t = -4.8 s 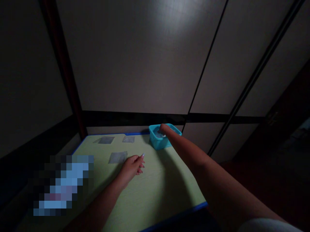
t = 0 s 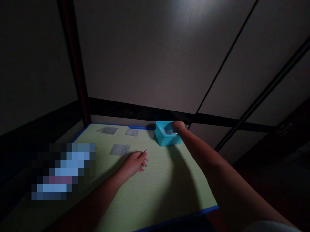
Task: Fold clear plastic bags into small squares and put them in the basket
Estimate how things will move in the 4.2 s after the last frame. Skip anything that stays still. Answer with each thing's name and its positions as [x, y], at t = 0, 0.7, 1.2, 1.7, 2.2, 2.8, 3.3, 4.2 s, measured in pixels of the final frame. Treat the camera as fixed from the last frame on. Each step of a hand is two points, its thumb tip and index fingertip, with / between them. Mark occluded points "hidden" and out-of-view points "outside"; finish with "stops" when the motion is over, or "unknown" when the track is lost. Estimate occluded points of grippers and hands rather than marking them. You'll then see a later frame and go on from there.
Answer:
clear plastic glove-shaped bag: [120, 150] [120, 150] [125, 149] [125, 149] [132, 142] [139, 156] [138, 158] [145, 162]
left hand: [149, 150]/[146, 160] [149, 150]/[146, 160] [131, 148]/[123, 143] [129, 151]/[120, 144] [132, 142]/[129, 148] [141, 147]/[136, 149] [142, 151]/[138, 151] [146, 151]/[146, 152]
right hand: [171, 131]/[170, 129] [166, 132]/[168, 132] [168, 127]/[167, 126] [156, 144]/[156, 135] [150, 150]/[149, 139] [138, 151]/[143, 149] [143, 148]/[143, 146] [148, 143]/[148, 142]

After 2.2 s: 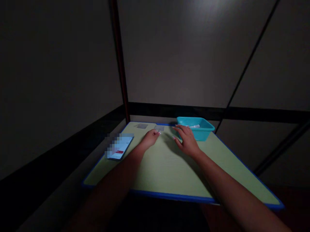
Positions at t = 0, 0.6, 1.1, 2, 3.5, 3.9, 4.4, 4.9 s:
clear plastic glove-shaped bag: [159, 131] [165, 141] [164, 143] [170, 146] [173, 145] [169, 147] [162, 135] [165, 138]
left hand: [159, 133]/[157, 137] [166, 135]/[163, 137] [168, 138]/[164, 139] [171, 138]/[171, 141] unknown
right hand: [174, 138]/[172, 128] [164, 137]/[168, 137] [168, 137]/[168, 135] [172, 133]/[172, 131] [171, 130]/[174, 140] [165, 138]/[167, 141] [168, 134]/[172, 139] [168, 135]/[171, 138]

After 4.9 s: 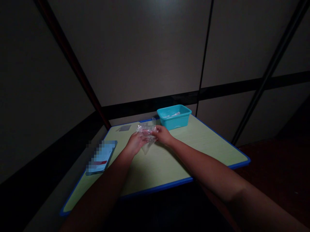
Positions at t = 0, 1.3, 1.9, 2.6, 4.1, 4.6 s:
clear plastic glove-shaped bag: [147, 134] [148, 140] [151, 146] [152, 133] [151, 140] [151, 144]
left hand: [144, 128]/[147, 130] [138, 126]/[139, 130] [147, 128]/[148, 133] [141, 127]/[141, 130] [139, 126]/[137, 130] [141, 127]/[142, 130]
right hand: [150, 130]/[154, 132] [153, 125]/[156, 128] [148, 134]/[150, 129] [158, 125]/[158, 127] [155, 124]/[160, 130] [152, 128]/[156, 127]

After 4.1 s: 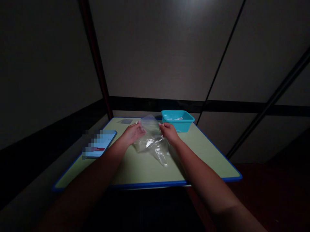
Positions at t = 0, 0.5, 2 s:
left hand: [142, 122]/[140, 125] [144, 123]/[144, 126] [150, 131]/[149, 130]

